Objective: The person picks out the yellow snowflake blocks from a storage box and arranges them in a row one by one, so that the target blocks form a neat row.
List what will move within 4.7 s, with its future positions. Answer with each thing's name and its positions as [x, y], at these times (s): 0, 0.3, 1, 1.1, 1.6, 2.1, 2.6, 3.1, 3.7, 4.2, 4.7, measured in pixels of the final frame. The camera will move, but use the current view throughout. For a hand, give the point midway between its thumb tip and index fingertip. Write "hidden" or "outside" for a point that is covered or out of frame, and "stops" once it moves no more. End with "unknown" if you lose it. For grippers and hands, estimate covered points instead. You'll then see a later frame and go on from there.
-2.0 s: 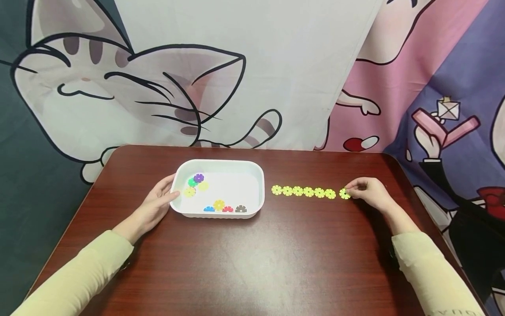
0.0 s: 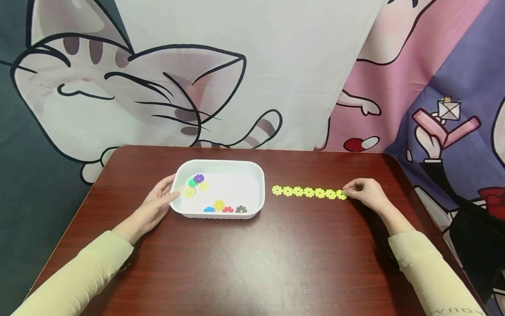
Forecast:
right hand: [344, 193] [345, 192] [336, 179] [332, 178] [309, 169] [279, 164] [248, 164] [221, 171] [203, 179] [200, 184] [200, 187]

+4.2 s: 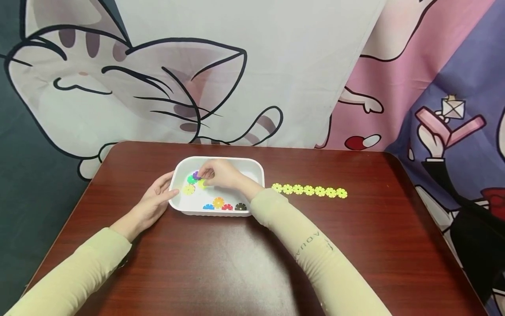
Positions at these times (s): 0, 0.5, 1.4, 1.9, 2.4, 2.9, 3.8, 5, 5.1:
yellow snowflake block: [203, 183] [203, 183] [203, 185] [203, 186] [204, 186] [204, 186] [221, 173] [310, 164] [318, 163]
right hand: [199, 181] [199, 185] [200, 187] [200, 187] [200, 188] [199, 186] [218, 169] [312, 160] [320, 160]

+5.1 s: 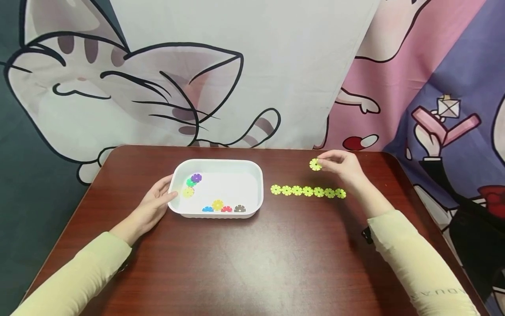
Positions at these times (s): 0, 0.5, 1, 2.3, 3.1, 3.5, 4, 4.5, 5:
yellow snowflake block: [316, 164] [341, 171] [352, 184] [351, 194] stops
right hand: [318, 160] [344, 167] [357, 181] [355, 191] [355, 191] [352, 186] [337, 175] [305, 166] [271, 162]

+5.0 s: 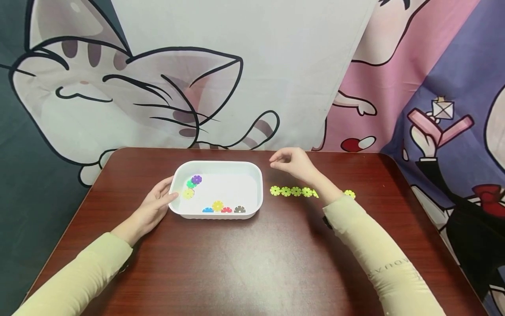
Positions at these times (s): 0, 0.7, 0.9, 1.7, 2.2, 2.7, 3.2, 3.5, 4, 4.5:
right hand: [271, 163] [230, 167] [219, 171] [190, 185] [186, 189] [185, 191] [184, 193] [184, 193] [187, 193] [191, 184]

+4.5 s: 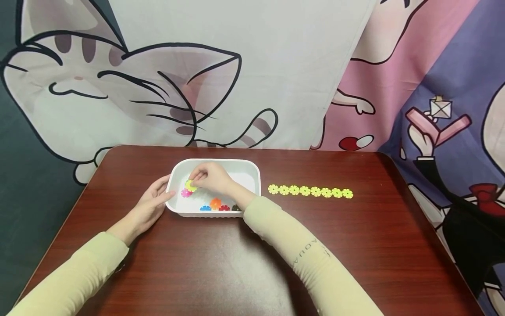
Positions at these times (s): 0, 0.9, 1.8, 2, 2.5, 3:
yellow snowflake block: [191, 185] [233, 168] [315, 151] [327, 156] [356, 170] [362, 189]
right hand: [189, 182] [230, 165] [316, 147] [330, 152] [360, 168] [364, 188]

